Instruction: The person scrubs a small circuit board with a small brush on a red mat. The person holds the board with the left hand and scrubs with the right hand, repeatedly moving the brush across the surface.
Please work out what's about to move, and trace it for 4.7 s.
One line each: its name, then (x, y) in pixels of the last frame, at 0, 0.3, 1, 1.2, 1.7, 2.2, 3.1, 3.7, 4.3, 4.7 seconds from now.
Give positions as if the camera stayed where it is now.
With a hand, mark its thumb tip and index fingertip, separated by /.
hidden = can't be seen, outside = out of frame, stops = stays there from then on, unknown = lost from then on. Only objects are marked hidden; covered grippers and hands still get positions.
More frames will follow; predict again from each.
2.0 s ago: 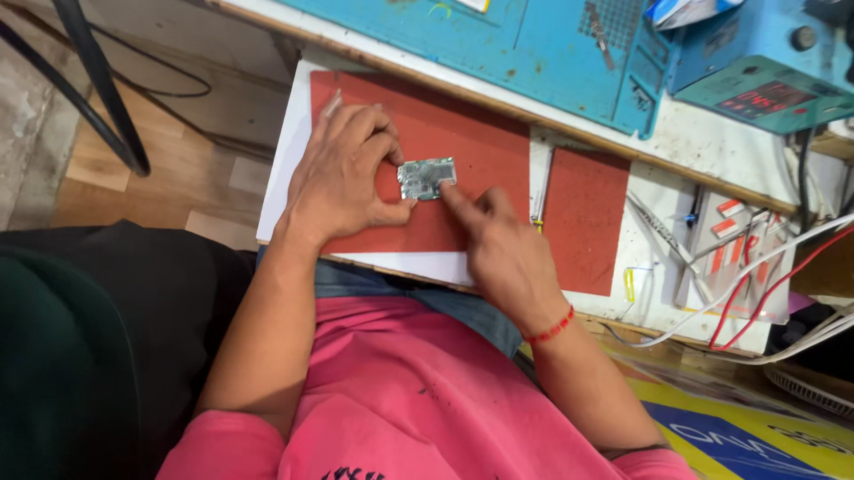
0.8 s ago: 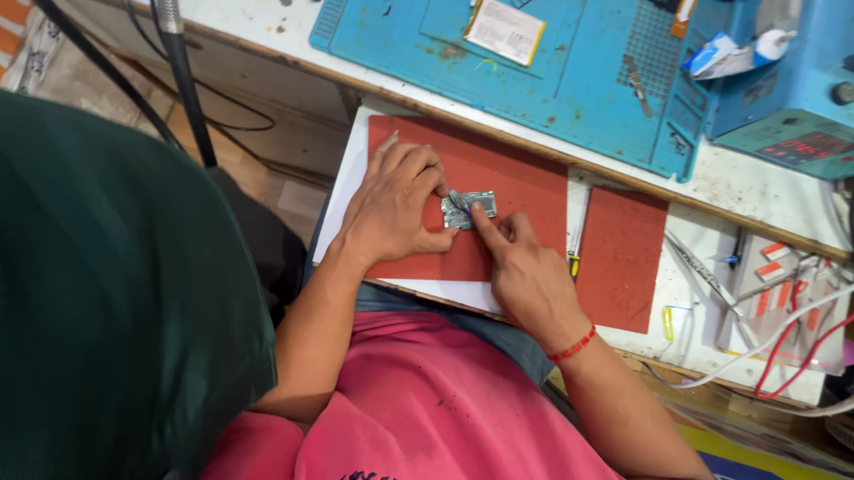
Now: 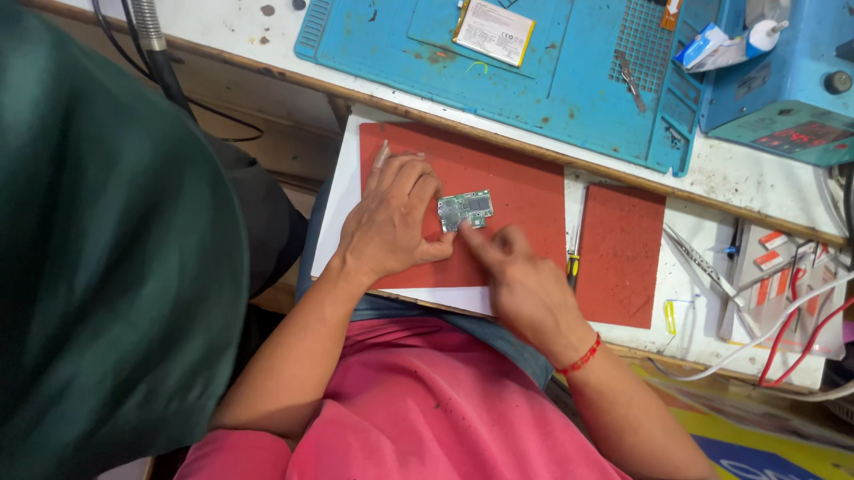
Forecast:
small cleaning brush: (458, 220) (469, 222) (470, 197) (487, 194) (477, 193) (481, 192) (468, 206) (466, 209) (481, 193) (458, 224)
right hand: (504, 269)/(469, 225) (501, 271)/(478, 222) (499, 259)/(480, 212) (518, 257)/(497, 209) (499, 247)/(488, 206) (503, 244)/(490, 203) (490, 246)/(476, 212) (501, 256)/(479, 215) (506, 244)/(492, 207) (498, 267)/(471, 221)

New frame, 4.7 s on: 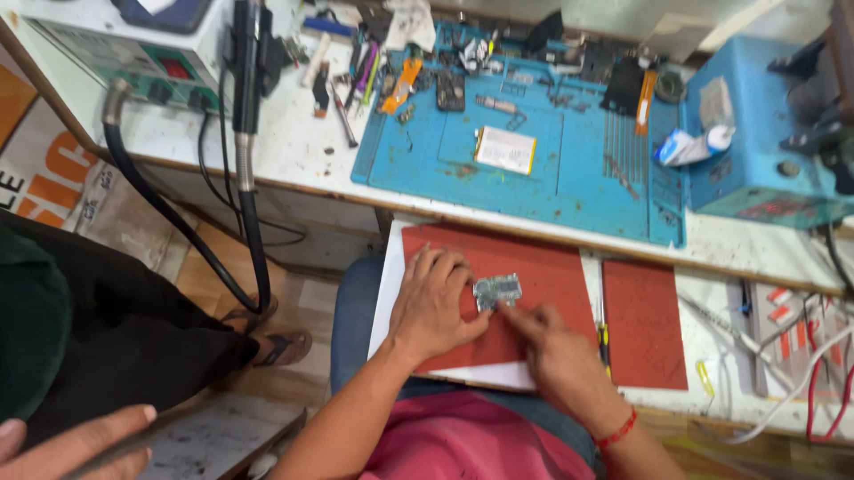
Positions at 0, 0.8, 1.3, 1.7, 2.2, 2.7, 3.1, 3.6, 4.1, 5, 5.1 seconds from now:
small cleaning brush: (492, 300) (513, 286) (514, 286) (489, 298) (489, 298) (490, 295) (513, 269) (510, 283) (502, 289) (513, 276) (493, 308)
right hand: (534, 339)/(504, 297) (546, 340)/(527, 296) (539, 335)/(522, 290) (529, 342)/(498, 294) (533, 342)/(497, 297) (528, 331)/(495, 290) (549, 317)/(527, 278) (532, 321)/(513, 283) (534, 338)/(507, 297) (544, 333)/(520, 289) (541, 337)/(507, 290)

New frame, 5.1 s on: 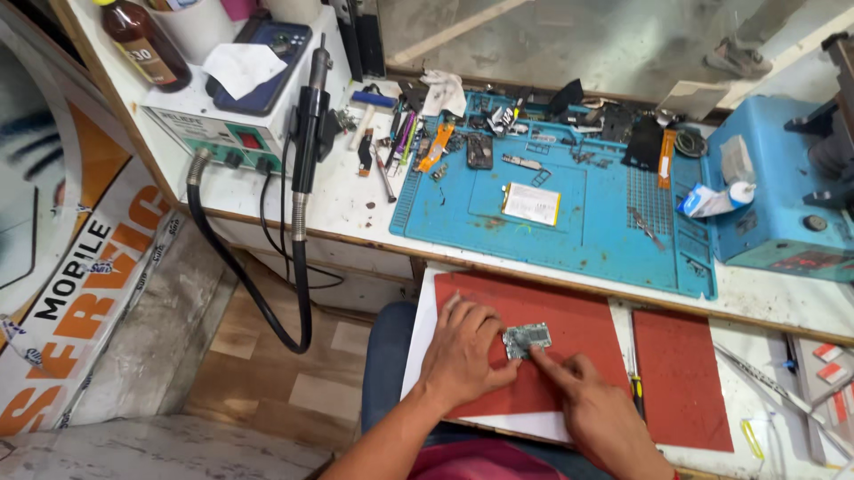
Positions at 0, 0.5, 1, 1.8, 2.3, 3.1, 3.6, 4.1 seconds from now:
small circuit board: (526, 340) (531, 332) (524, 327) stops
small cleaning brush: (523, 344) (525, 342) (537, 315) (529, 326) (530, 329) (527, 332) (537, 342) (532, 333)
right hand: (571, 377)/(538, 326) (567, 383)/(539, 332) (568, 376)/(545, 331) (575, 376)/(541, 326) (570, 374)/(545, 330) (553, 371)/(533, 330) (559, 380)/(544, 331) (571, 377)/(553, 333)

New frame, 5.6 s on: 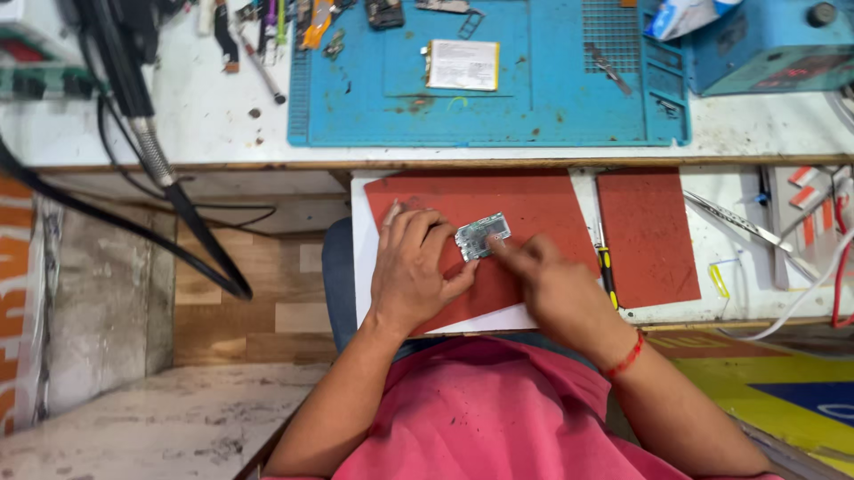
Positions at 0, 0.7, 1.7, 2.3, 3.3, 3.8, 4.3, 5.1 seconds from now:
small cleaning brush: (484, 237) (475, 250) (482, 251) (462, 226) (485, 221) (470, 240) (493, 233) (481, 221)
left hand: (470, 263)/(450, 230) (472, 263)/(451, 225) (476, 262)/(452, 228) (468, 267)/(446, 225) (462, 261)/(443, 233) outside/(526, 455) unknown
right hand: (530, 277)/(487, 234) (527, 278)/(488, 237) (541, 282)/(504, 238) (516, 283)/(480, 239) (525, 275)/(491, 235) (502, 287)/(478, 249) (527, 272)/(501, 236) (525, 270)/(486, 230)

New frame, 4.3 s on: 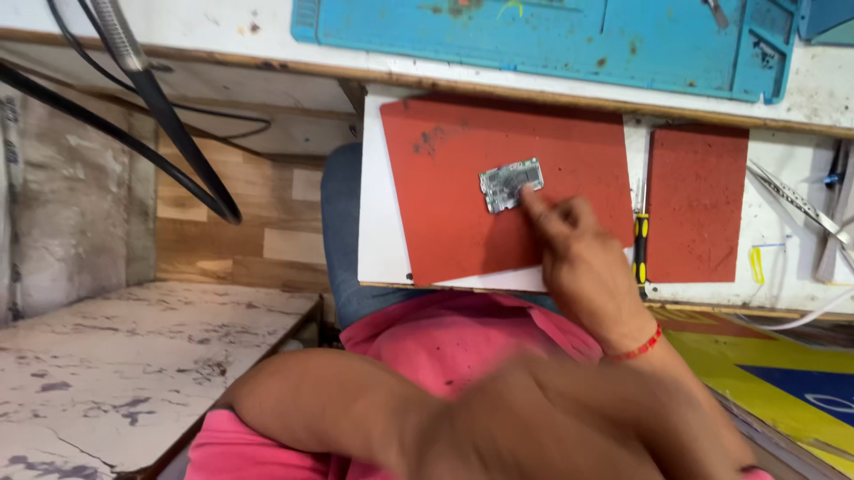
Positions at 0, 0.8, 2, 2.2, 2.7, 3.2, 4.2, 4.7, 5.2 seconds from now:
small circuit board: (511, 184) (499, 186) (498, 185) (500, 183) (498, 191) (491, 181) (484, 226) (493, 192) (490, 188)
small cleaning brush: (518, 184) (507, 168) (504, 183) (495, 196) (519, 188) (514, 184) (476, 234) (489, 203) (489, 185)
right hand: (551, 231)/(527, 188) (549, 228)/(511, 179) (545, 237)/(513, 189) (553, 245)/(515, 192) (549, 240)/(526, 179) (546, 237)/(524, 170) (532, 273)/(492, 225) (541, 243)/(506, 193) (537, 237)/(500, 188)

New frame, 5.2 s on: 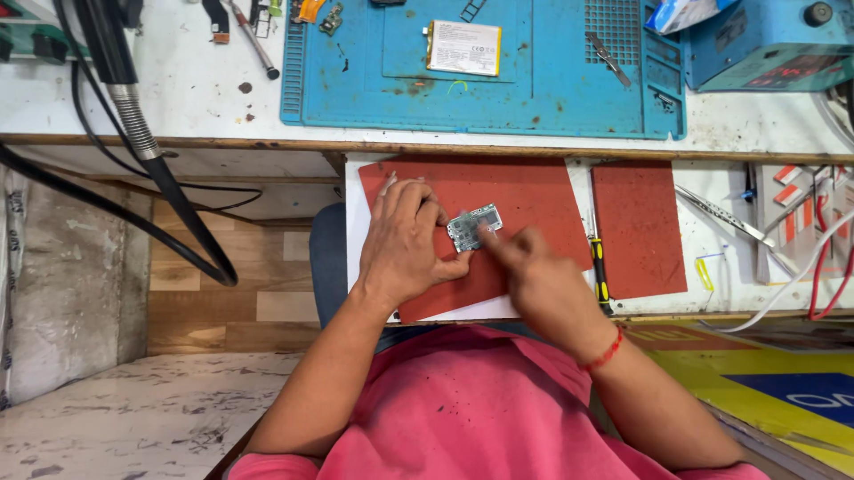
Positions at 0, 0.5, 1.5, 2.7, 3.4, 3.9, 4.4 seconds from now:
small cleaning brush: (472, 224) (473, 223) (465, 250) (471, 234) (459, 245) (463, 240) (461, 222)
left hand: (463, 255)/(437, 223) (459, 253)/(434, 223) (456, 258)/(434, 211) (453, 260)/(435, 228) (455, 261)/(433, 226) (456, 258)/(434, 225) outside/(674, 430)
right hand: (518, 268)/(483, 226) (516, 269)/(482, 231) (498, 272)/(463, 229) (514, 274)/(477, 235) (513, 278)/(475, 237) (511, 273)/(476, 234) (489, 261)/(472, 232)

